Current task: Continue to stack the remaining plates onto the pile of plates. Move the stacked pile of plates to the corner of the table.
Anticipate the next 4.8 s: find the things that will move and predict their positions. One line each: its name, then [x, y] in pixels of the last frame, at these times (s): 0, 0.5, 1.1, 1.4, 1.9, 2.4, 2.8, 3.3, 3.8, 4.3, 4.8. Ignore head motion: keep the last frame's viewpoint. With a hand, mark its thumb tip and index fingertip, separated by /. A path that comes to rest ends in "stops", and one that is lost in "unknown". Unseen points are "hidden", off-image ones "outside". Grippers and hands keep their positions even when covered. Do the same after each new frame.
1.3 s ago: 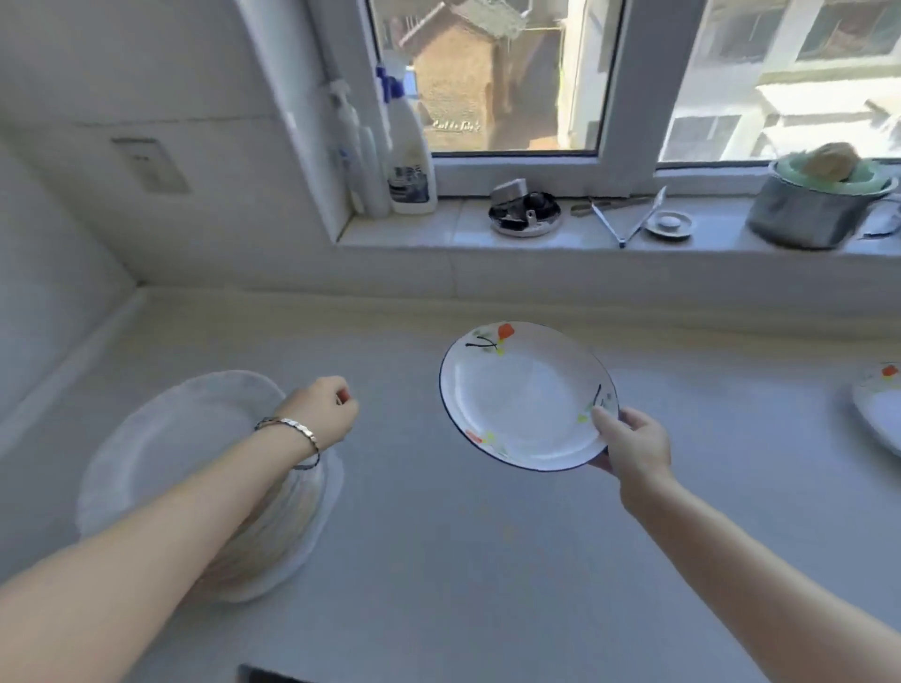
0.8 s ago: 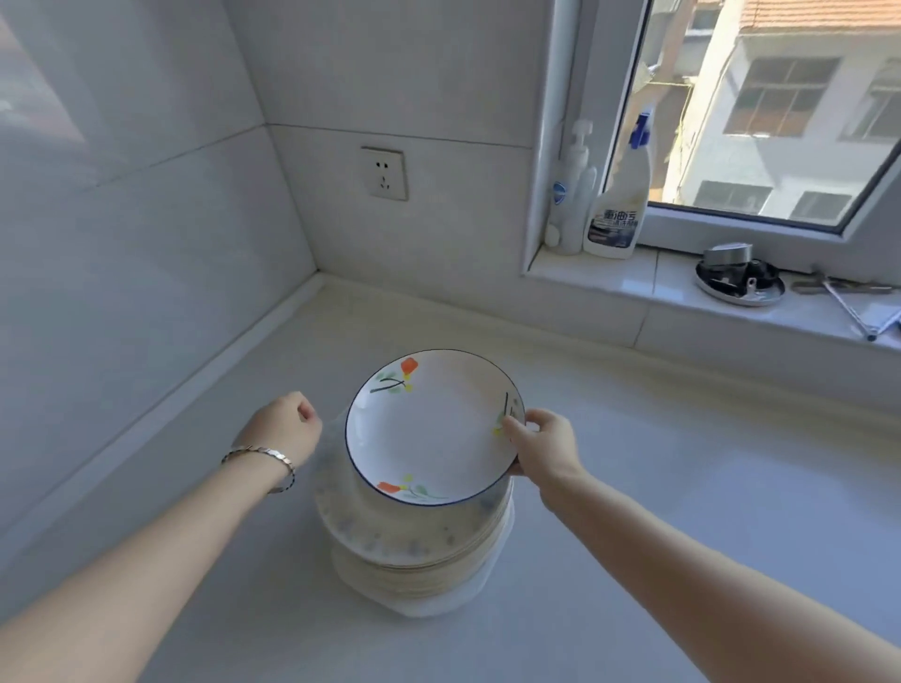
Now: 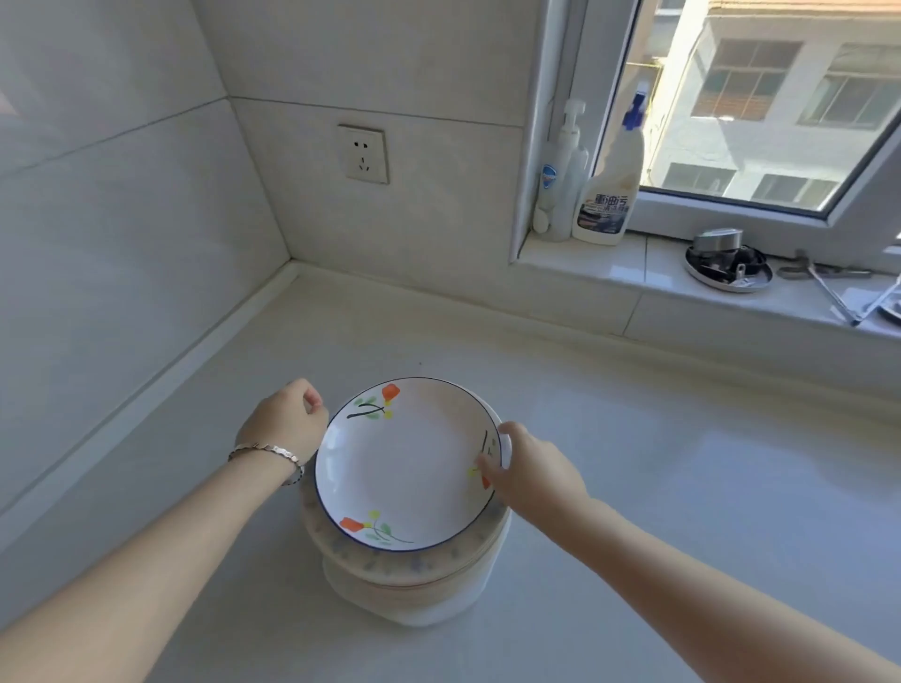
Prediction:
white flower-patterned plate with blue rim: outside outside outside outside outside [722, 406] [460, 392] [422, 446] [410, 453] stops
left hand: [312, 403]/[318, 409] [635, 436]/[633, 443] outside outside [825, 517]/[831, 532] [542, 392]/[546, 395] [304, 393]/[311, 395] [299, 418]/[304, 416] [277, 455]/[285, 452] [342, 596]/[346, 589] [352, 596]/[354, 581]
right hand: [484, 447]/[498, 429] [774, 564]/[759, 564] outside outside outside [796, 460]/[802, 455] [531, 421]/[525, 422] [499, 444]/[483, 397] [488, 447]/[481, 425] [513, 540]/[506, 543] [501, 540]/[488, 538]

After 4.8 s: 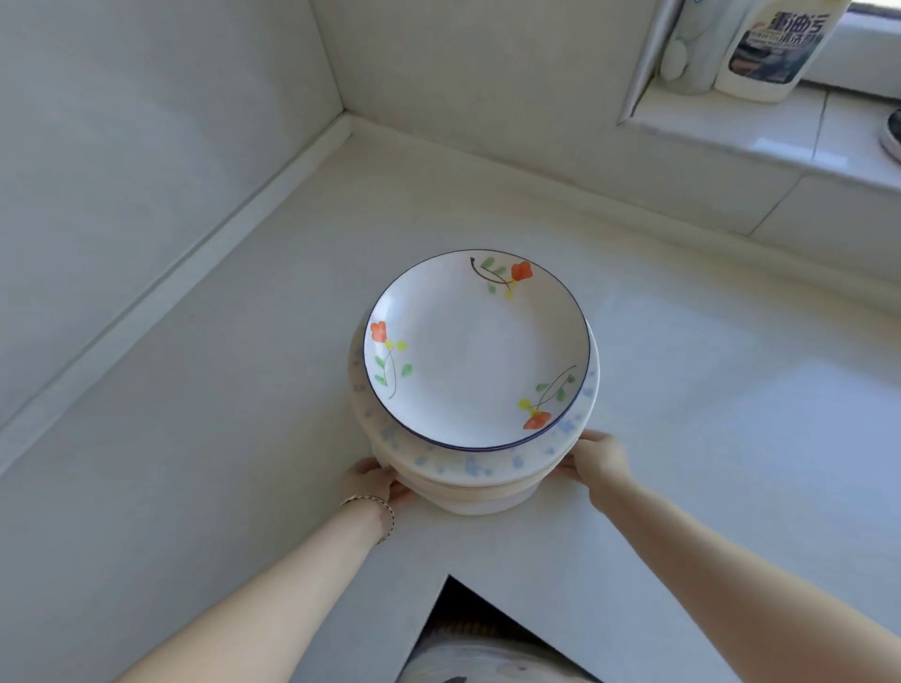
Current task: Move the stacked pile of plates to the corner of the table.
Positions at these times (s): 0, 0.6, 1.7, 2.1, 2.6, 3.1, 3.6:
white flower-patterned plate with blue rim: [477, 355] [418, 230] [341, 101] [346, 102] [340, 95] [338, 102] [337, 93]
white flower-patterned plate with blue rim: [477, 348] [426, 237] [342, 95] [346, 95] [338, 87] [336, 92] [335, 85]
tall stack of plates: [474, 430] [435, 321] [357, 182] [357, 179] [336, 148] stops
left hand: [400, 478]/[403, 465] [363, 349]/[364, 340] [312, 228]/[306, 216] [337, 229]/[332, 226] [249, 146]/[246, 153] [268, 83]/[278, 89] [271, 59]/[254, 39]
right hand: [559, 450]/[547, 447] [496, 335]/[493, 338] [422, 199]/[426, 203] [425, 198]/[436, 185] [419, 88]/[417, 102] [394, 66]/[375, 57] [388, 67]/[399, 74]

